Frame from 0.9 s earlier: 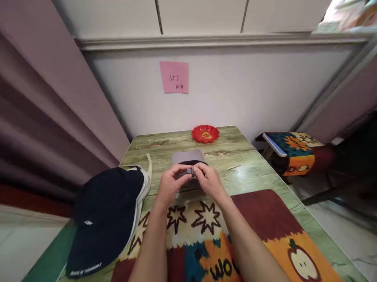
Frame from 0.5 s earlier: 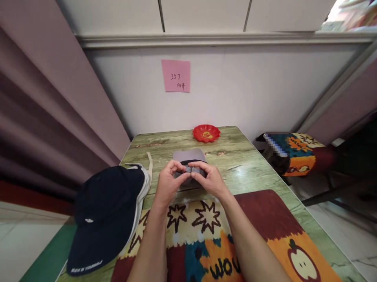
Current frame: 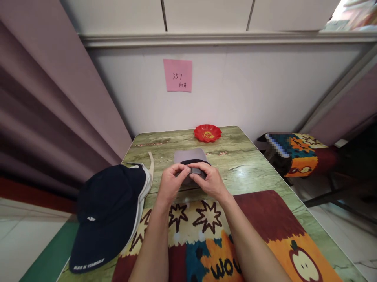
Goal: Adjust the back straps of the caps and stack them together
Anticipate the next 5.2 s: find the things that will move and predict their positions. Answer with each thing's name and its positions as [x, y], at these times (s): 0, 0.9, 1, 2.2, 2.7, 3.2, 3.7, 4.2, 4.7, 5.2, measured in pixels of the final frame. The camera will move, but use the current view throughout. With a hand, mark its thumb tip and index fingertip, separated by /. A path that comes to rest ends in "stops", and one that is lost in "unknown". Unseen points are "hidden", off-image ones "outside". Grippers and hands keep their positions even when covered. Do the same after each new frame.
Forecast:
right hand: [191, 175]/[188, 167] [191, 179]/[189, 166] [195, 181]/[194, 169] [194, 171]/[187, 166] [198, 164]/[193, 167] [197, 166]/[197, 169] [198, 168]/[196, 171] [200, 170]/[194, 170] [203, 171]/[194, 171] [195, 174]/[191, 171]

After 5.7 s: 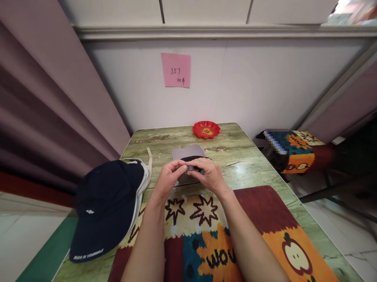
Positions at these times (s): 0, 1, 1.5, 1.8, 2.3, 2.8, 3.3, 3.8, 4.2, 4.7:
left hand: [189, 167]/[189, 169] [183, 163]/[180, 168] [180, 166]/[178, 169] [178, 166]/[176, 170] [180, 164]/[179, 168] [181, 165]/[182, 165] [190, 168]/[190, 161] [190, 170]/[190, 165] stops
right hand: [188, 172]/[184, 164] [188, 169]/[187, 163] [189, 169]/[186, 164] [189, 169]/[186, 164] [194, 183]/[193, 164] [203, 161]/[202, 152] [195, 163]/[193, 167] [194, 164]/[192, 167] [193, 164]/[191, 169] [192, 165]/[190, 170]

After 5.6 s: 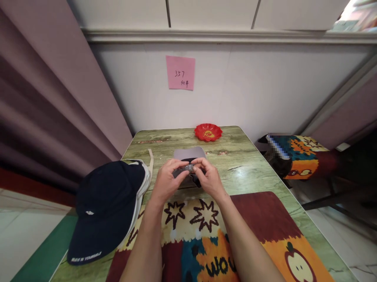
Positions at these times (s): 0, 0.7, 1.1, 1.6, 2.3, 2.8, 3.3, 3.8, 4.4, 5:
left hand: [188, 171]/[190, 164] [188, 172]/[183, 172] [185, 171]/[180, 171] [189, 174]/[186, 178] [183, 171]/[178, 166] [191, 176]/[192, 169] [193, 175]/[192, 170] [192, 174]/[190, 169] [187, 173]/[185, 164] [189, 172]/[186, 169]
right hand: [195, 169]/[191, 164] [189, 174]/[188, 168] [191, 173]/[188, 167] [196, 173]/[193, 176] [200, 168]/[199, 174] [196, 170]/[194, 172] [195, 169]/[193, 173] [193, 167]/[191, 171] [190, 173]/[187, 166] [189, 175]/[187, 167]

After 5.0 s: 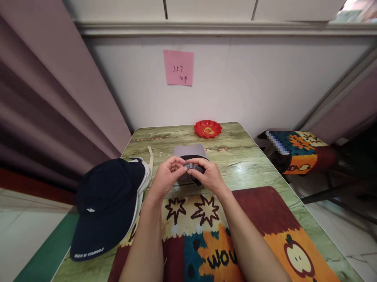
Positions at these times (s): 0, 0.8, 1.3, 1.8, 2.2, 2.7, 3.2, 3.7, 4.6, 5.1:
gray baseball cap: [191, 163] [190, 163] [190, 164] [191, 166] [191, 167] [190, 169] [195, 185] [194, 183] [194, 185] [197, 192]
left hand: [189, 168]/[185, 165] [191, 168]/[191, 163] [187, 171]/[185, 176] [165, 169]/[167, 161] [172, 176]/[180, 166] [176, 170]/[179, 169] [176, 159]/[180, 162] [183, 166]/[177, 162] [177, 168]/[172, 165] [186, 182]/[182, 181]
right hand: [189, 171]/[187, 163] [191, 171]/[187, 162] [194, 171]/[192, 174] [221, 162]/[215, 153] [215, 174]/[205, 161] [213, 166]/[206, 165] [205, 159]/[203, 161] [204, 164]/[203, 162] [217, 158]/[215, 157] [213, 190]/[221, 204]

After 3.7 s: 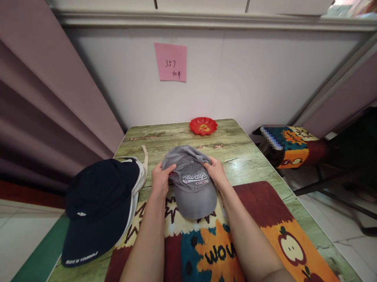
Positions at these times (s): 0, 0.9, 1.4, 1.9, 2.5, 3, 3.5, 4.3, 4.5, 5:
gray baseball cap: [190, 181] [191, 183] [192, 188] [206, 176] [245, 158] [248, 157] [251, 162] stops
navy baseball cap: [100, 207] [100, 207] [100, 207] [100, 207] [100, 207] [100, 207] [100, 207] [105, 206] [107, 203] [105, 183]
left hand: [178, 165]/[173, 160] [172, 166]/[168, 164] [182, 181]/[178, 180] unknown
right hand: [200, 162]/[198, 160] [212, 155]/[211, 155] [209, 187]/[217, 201] [236, 183]/[227, 178] [270, 170]/[270, 169] [264, 178]/[269, 179] [270, 195]/[268, 200] [197, 172]/[197, 174] [196, 171]/[197, 174] [189, 170]/[182, 170]

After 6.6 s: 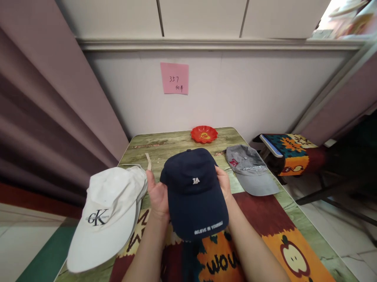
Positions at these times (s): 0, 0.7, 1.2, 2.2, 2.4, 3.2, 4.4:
navy baseball cap: [194, 192] [193, 175] [188, 176] stops
left hand: [152, 171]/[177, 164] [164, 168]/[168, 165] [170, 177]/[172, 172] [181, 191]/[184, 188] [184, 191]/[185, 185] [178, 176]/[178, 177] [183, 174]/[184, 171]
right hand: [209, 166]/[202, 165] [216, 161]/[215, 154] [214, 176]/[208, 175] [199, 182]/[199, 181] [201, 178]/[200, 177] [206, 163]/[201, 162] unknown

